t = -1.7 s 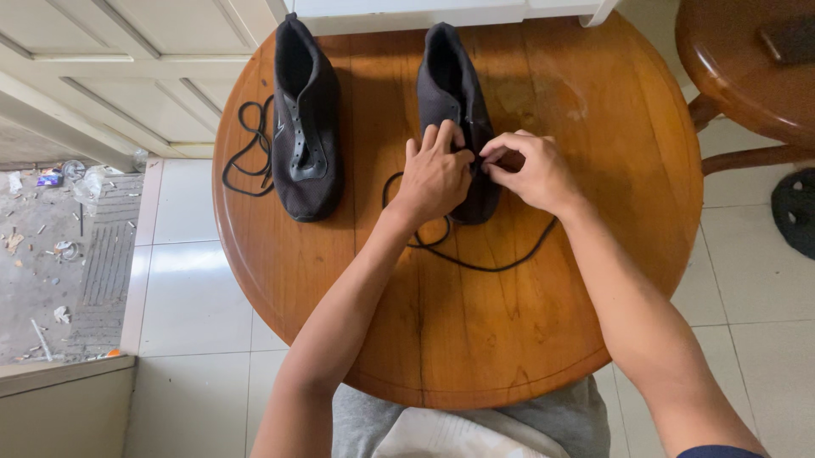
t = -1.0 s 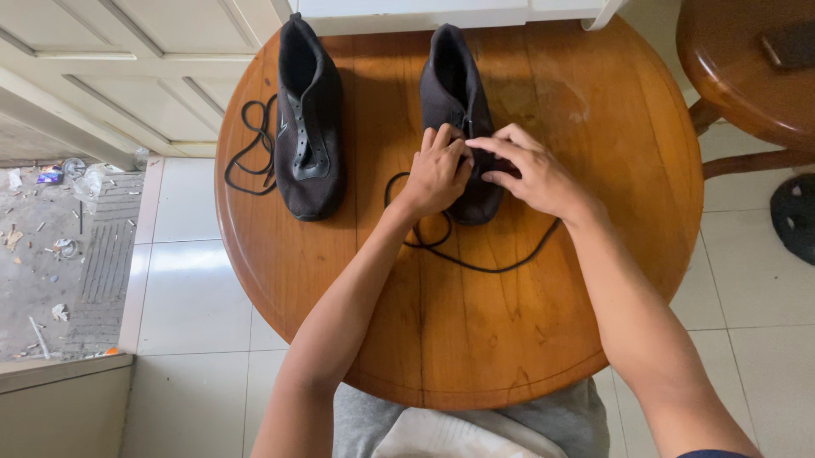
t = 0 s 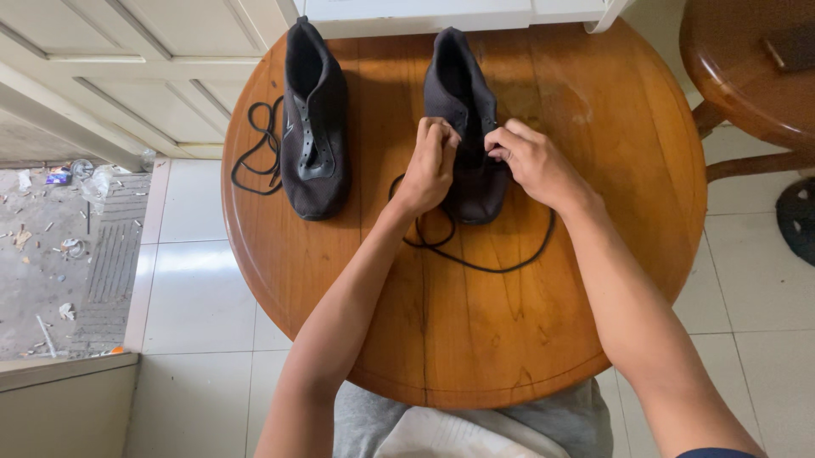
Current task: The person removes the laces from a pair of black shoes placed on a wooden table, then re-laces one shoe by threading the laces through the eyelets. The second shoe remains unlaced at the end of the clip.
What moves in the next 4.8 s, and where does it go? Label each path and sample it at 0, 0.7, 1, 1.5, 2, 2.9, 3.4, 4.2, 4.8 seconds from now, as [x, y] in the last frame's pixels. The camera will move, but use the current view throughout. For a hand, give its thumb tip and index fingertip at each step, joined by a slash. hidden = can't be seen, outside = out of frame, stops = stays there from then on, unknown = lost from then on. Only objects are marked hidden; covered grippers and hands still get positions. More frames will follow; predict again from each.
black shoelace: [474, 267] [474, 267] [483, 267] [499, 240] [499, 236] [488, 225] [475, 236] [447, 239] [472, 234]
left hand: [454, 139]/[451, 137] [483, 191]/[470, 143] [483, 198]/[477, 158] [480, 198]/[476, 165] [482, 194]/[475, 165] [478, 199]/[476, 163] [482, 201]/[477, 166] [431, 190]/[429, 174] [462, 250]/[424, 224]
right hand: [499, 149]/[488, 145] [482, 165]/[482, 156] [495, 152]/[495, 148] [624, 84]/[615, 90] [555, 127]/[573, 98] [539, 115]/[545, 115] [506, 203]/[514, 205] [494, 184]/[508, 170] [479, 177]/[480, 168]

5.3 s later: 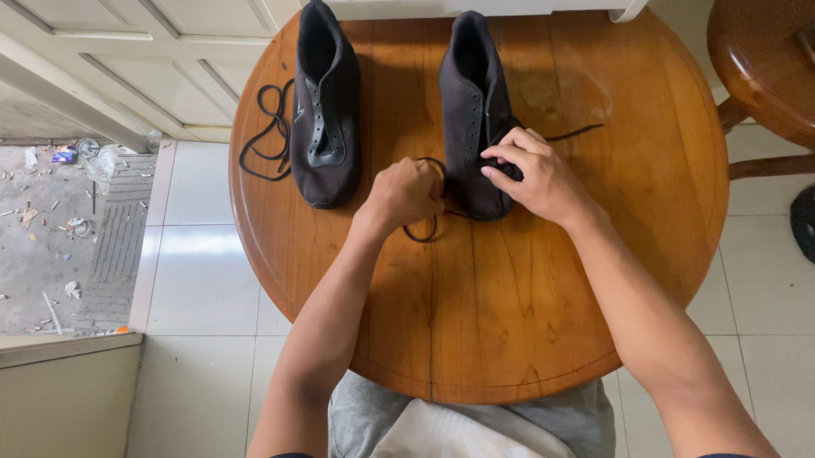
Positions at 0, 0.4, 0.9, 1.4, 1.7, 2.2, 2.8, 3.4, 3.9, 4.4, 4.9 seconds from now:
black shoelace: [451, 214] [439, 183] [437, 190] [437, 201] [440, 209] [443, 211] [445, 213] [460, 219] stops
left hand: [437, 205]/[433, 198] [379, 101]/[384, 101] [384, 102]/[396, 86] [426, 137]/[421, 136] [445, 153]/[450, 135] [459, 151]/[457, 140] [458, 159]/[452, 159] [462, 161]/[453, 164] [467, 169]/[458, 164] [468, 164]/[465, 149] [470, 170]/[467, 154]

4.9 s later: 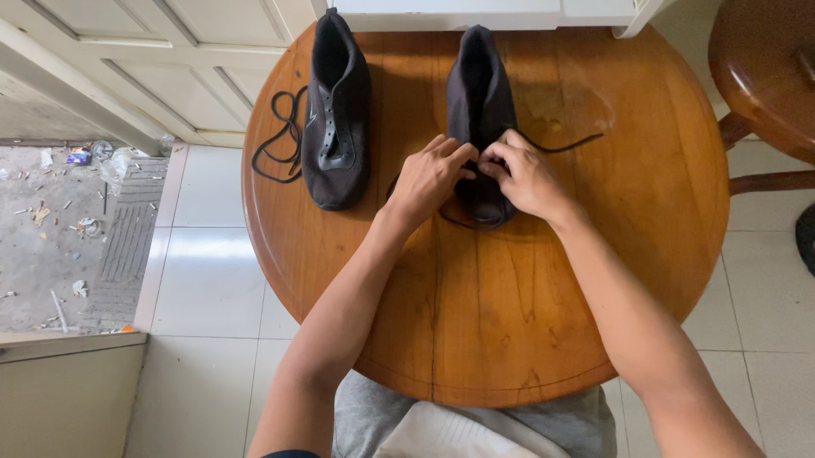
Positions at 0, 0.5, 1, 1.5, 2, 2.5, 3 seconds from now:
black shoelace: [463, 224] [465, 225] [475, 227] [530, 142] [530, 143] [534, 150] [531, 159]
left hand: [474, 173]/[471, 158] [473, 174]/[472, 155] [482, 187]/[488, 141] [484, 189]/[490, 143] [477, 193]/[487, 148] [489, 156]/[480, 144] [472, 140]/[469, 143]
right hand: [482, 166]/[484, 158] [486, 168]/[488, 160] [502, 160]/[497, 153] [606, 109]/[609, 110] [642, 89]/[634, 96] [587, 103]/[587, 111] [575, 112]/[577, 108]

